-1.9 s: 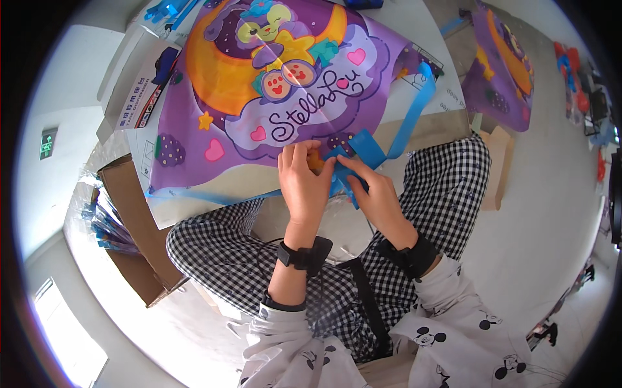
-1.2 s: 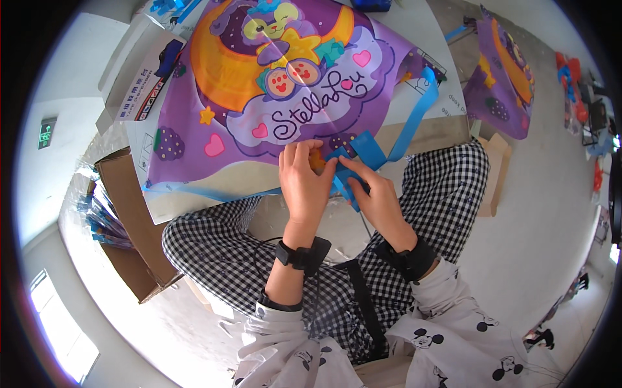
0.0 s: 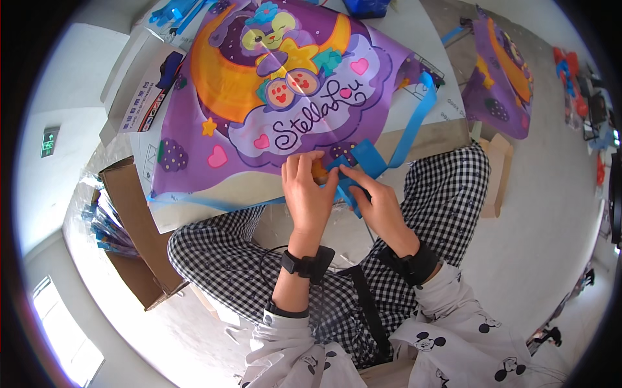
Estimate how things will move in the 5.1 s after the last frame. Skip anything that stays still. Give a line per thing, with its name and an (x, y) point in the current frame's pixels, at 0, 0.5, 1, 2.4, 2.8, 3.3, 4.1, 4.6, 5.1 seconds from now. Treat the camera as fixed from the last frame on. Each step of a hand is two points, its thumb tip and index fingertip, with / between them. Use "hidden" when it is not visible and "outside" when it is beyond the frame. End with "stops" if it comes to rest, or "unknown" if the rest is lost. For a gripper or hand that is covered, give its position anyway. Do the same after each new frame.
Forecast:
long blue ribbon tail: (368, 160) (368, 159) (370, 159) (363, 169) (363, 167) (360, 170) (360, 162) stops
left hand: (332, 171)/(320, 155) (332, 171)/(321, 156) (332, 170)/(321, 155) outside outside (350, 10)/(345, 12) (328, 158)/(339, 139) (328, 153)/(338, 136) (330, 150)/(340, 133)
right hand: (352, 191)/(345, 168) (352, 191)/(344, 168) (352, 190)/(347, 167) (342, 192)/(337, 170) (341, 192)/(337, 170) (340, 195)/(335, 172) (345, 191)/(340, 169) stops

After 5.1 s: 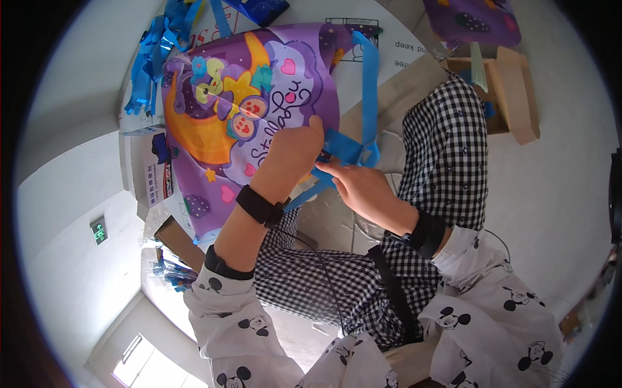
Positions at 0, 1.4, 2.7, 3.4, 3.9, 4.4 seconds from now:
purple cartoon kite: (247, 114) (247, 114) (280, 236) (289, 368) (303, 383) (299, 380)
left hand: (311, 149)/(309, 132) (330, 162)/(305, 148) (83, 306)/(69, 294) outside outside unknown
right hand: (337, 181)/(323, 164) (317, 119)/(309, 92) (459, 196)/(472, 153) outside outside outside

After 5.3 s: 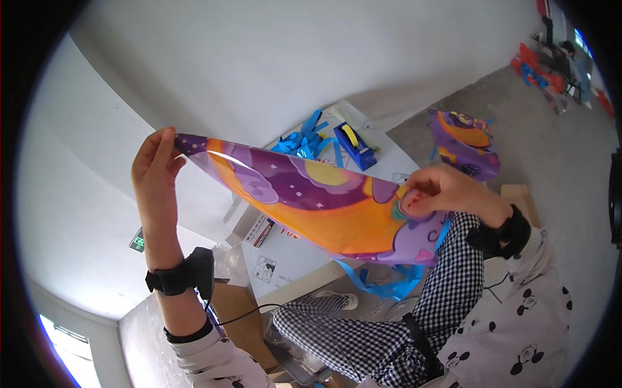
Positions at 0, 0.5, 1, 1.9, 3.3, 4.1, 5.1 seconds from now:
purple cartoon kite: (326, 204) (331, 198) (326, 191) (294, 91) (355, 218) stops
long blue ribbon tail: (394, 283) (409, 260) (439, 209) (423, 130) (425, 220) stops
left hand: (166, 134)/(175, 128) (164, 171)/(170, 164) (161, 196)/(165, 187) (198, 194)/(202, 185) (334, 277)/(326, 267) (358, 281)/(344, 262) (347, 261)/(346, 253)
right hand: (410, 208)/(403, 196) (436, 173)/(428, 166) (436, 137)/(434, 129) unknown

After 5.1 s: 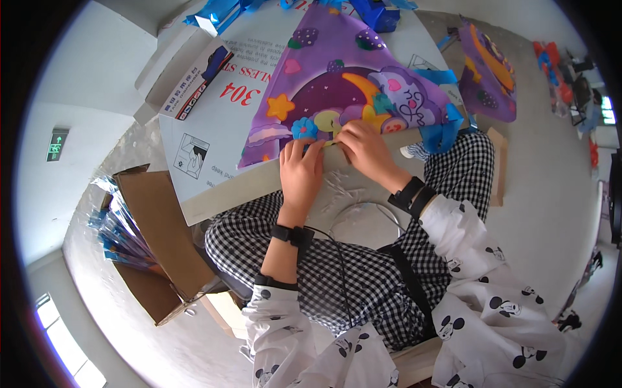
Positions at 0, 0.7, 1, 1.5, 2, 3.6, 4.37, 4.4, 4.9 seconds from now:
purple cartoon kite: (342, 89) (339, 93) (339, 93) (338, 95) (339, 95) (303, 119) (275, 137) (274, 137) (274, 141)
long blue ribbon tail: (442, 131) (442, 131) (442, 131) (442, 131) (442, 131) (426, 127) (422, 103) (422, 103) (429, 101)
left hand: (318, 153)/(320, 140) (323, 138)/(321, 137) (326, 141)/(324, 138) (325, 151)/(326, 148) (327, 144)/(323, 142) (325, 166)/(319, 159) (312, 181)/(303, 177) stops
right hand: (343, 146)/(340, 140) (339, 139)/(338, 133) (339, 139)/(339, 135) (341, 147)/(339, 143) (337, 142)/(341, 138) (339, 157)/(333, 152) (316, 171)/(312, 166) (316, 171)/(313, 166) (319, 175)/(317, 171)

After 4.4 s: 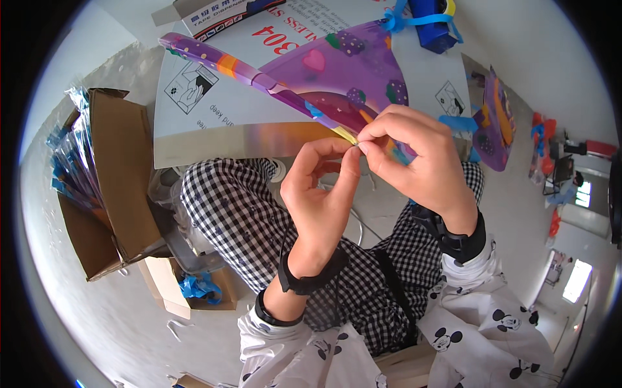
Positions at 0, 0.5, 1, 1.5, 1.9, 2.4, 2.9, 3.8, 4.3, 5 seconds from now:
purple cartoon kite: (335, 89) (335, 93) (333, 96) (333, 97) (348, 106) (368, 112) (448, 29) (382, 91) (383, 89) (383, 79)
long blue ribbon tail: (457, 124) (464, 126) (463, 125) (461, 126) (450, 136) (459, 183) (454, 150) (476, 119) stops
left hand: (354, 154)/(345, 146) (359, 153)/(350, 149) (356, 152)/(351, 151) (353, 153)/(348, 152) (334, 136)/(337, 142) (328, 139)/(337, 144) outside (273, 135)/(271, 139) (328, 163)/(310, 126) (316, 167)/(315, 123)
right hand: (369, 143)/(371, 137) (371, 148)/(377, 143) (369, 148)/(376, 144) (365, 149)/(370, 142) (364, 159)/(352, 140) (388, 159)/(385, 151) (507, 96)/(509, 88) (388, 146)/(387, 136) (375, 155)/(382, 131) (398, 157)/(424, 132)

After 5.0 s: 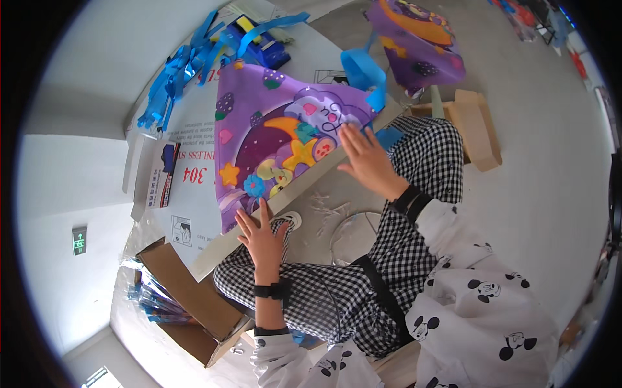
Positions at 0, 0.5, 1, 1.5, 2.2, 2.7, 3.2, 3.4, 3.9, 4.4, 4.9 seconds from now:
purple cartoon kite: (274, 131) (281, 130) (284, 123) (280, 130) (280, 140) (268, 133) (273, 130) (269, 132) (280, 124) (274, 131) (268, 131)
long blue ribbon tail: (365, 76) (365, 76) (375, 86) (401, 78) (464, 80) (448, 49) (461, 51) (451, 36) (200, 138) (267, 186) (274, 160)
left hand: (287, 224)/(261, 200) (324, 158)/(323, 147) (313, 151)/(315, 143) (310, 166)/(312, 157) (323, 180)/(330, 163) (305, 166)/(312, 154) (318, 167)/(326, 151) (319, 166)/(321, 150) (270, 208)/(243, 188) (216, 209)/(218, 206) (198, 211)/(204, 190)
right hand: (340, 169)/(340, 134) (352, 146)/(359, 120) (372, 123)/(347, 132) (429, 47)/(412, 40) (538, 26)/(529, 17) unknown

